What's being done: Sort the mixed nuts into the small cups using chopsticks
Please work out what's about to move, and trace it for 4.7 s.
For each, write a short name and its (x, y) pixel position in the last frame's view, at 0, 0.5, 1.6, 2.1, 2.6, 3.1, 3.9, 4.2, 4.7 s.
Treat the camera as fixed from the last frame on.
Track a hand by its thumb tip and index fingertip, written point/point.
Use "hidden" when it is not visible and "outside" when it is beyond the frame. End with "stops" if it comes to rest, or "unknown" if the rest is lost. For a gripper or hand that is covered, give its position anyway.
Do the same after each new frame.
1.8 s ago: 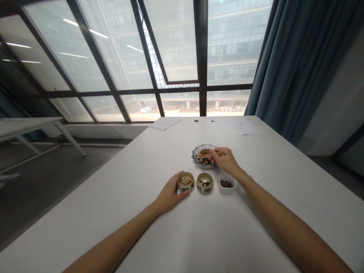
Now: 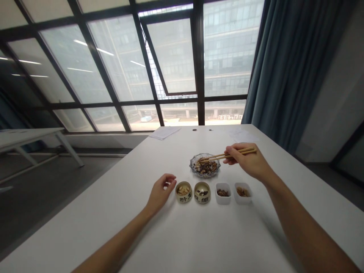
pair of wooden chopsticks: (229, 155) (227, 155) (224, 156) (247, 151) (239, 170) (237, 154) (224, 157) (224, 158) (228, 154)
left hand: (177, 180)/(176, 179) (234, 227)/(237, 227) (243, 247)/(247, 246) (241, 244)/(246, 245) stops
right hand: (224, 147)/(223, 154) (225, 145)/(225, 155) (223, 144)/(223, 156) (242, 135)/(242, 151) (226, 158)/(237, 173) (231, 144)/(234, 158) (222, 148)/(223, 158) (223, 149)/(223, 159) (228, 142)/(227, 154)

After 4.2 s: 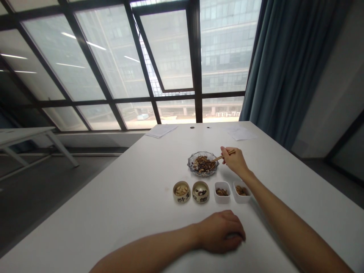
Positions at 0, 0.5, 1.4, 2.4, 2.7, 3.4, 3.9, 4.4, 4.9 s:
pair of wooden chopsticks: (222, 156) (227, 152) (244, 168) (234, 159) (225, 160) (227, 148) (225, 152) (221, 154) (209, 158)
left hand: (240, 242)/(244, 245) (239, 242)/(244, 244) (239, 242)/(244, 244) (236, 219)/(242, 216) (204, 165)/(206, 163) (177, 156)/(180, 159) (182, 161)/(181, 165) (184, 163)/(183, 166) (185, 163)/(183, 167)
right hand: (221, 147)/(221, 158) (226, 140)/(225, 152) (231, 154)/(239, 171) (226, 147)/(234, 163) (219, 150)/(228, 164) (227, 143)/(230, 145) (220, 146)/(222, 150) (216, 148)/(218, 154) (205, 154)/(206, 160)

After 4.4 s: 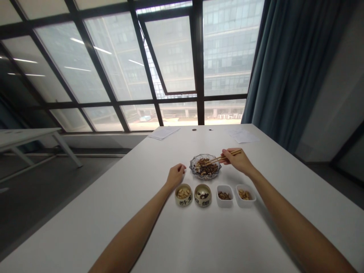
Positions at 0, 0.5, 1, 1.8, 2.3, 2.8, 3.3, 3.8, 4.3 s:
pair of wooden chopsticks: (224, 157) (212, 161) (211, 163) (206, 173) (213, 163) (220, 155) (212, 163) (211, 163) (217, 157)
right hand: (219, 150)/(221, 156) (207, 157)/(208, 163) (206, 157)/(206, 164) (203, 162)/(200, 172) (211, 152)/(209, 161) (217, 146)/(216, 154) (207, 159)/(208, 166) (207, 159)/(206, 165) (214, 151)/(214, 160)

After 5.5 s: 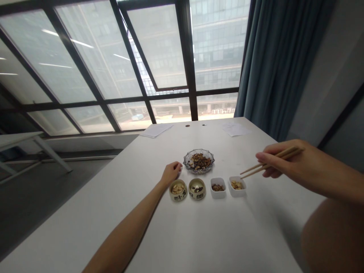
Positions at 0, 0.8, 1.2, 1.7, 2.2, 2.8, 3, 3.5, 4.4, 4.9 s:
pair of wooden chopsticks: (271, 162) (203, 154) (200, 159) stops
right hand: (256, 158)/(262, 166) (199, 150)/(199, 158) (196, 156)/(198, 164) (195, 157)/(194, 162) (195, 156)/(196, 163) (198, 154)/(201, 162) (197, 154)/(199, 161) (197, 154)/(199, 163) (199, 151)/(203, 161) (197, 155)/(199, 162)

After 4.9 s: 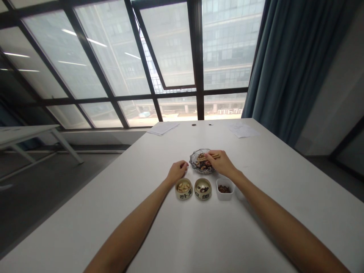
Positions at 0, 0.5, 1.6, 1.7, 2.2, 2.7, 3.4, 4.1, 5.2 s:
pair of wooden chopsticks: (209, 158) (209, 159) (208, 159) (208, 159) (210, 157) (208, 158) (210, 158) (225, 169) (210, 160)
right hand: (204, 154)/(206, 162) (205, 154)/(206, 163) (204, 155)/(207, 164) (204, 154)/(207, 164) (207, 150)/(208, 158) (204, 154)/(209, 163) (206, 151)/(210, 162) (215, 163)/(225, 177) (206, 158)/(207, 165)

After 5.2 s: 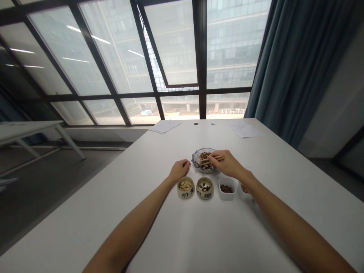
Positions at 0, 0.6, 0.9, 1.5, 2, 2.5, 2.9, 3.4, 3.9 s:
pair of wooden chopsticks: (213, 159) (212, 159) (213, 159) (215, 157) (205, 177) (227, 146) (217, 154) (215, 156) (214, 157)
right hand: (209, 157)/(210, 164) (207, 157)/(211, 165) (208, 156)/(211, 165) (209, 152)/(213, 163) (199, 172)/(206, 186) (224, 140)/(221, 147) (214, 148)/(214, 157) (211, 149)/(212, 159) (211, 150)/(214, 161)

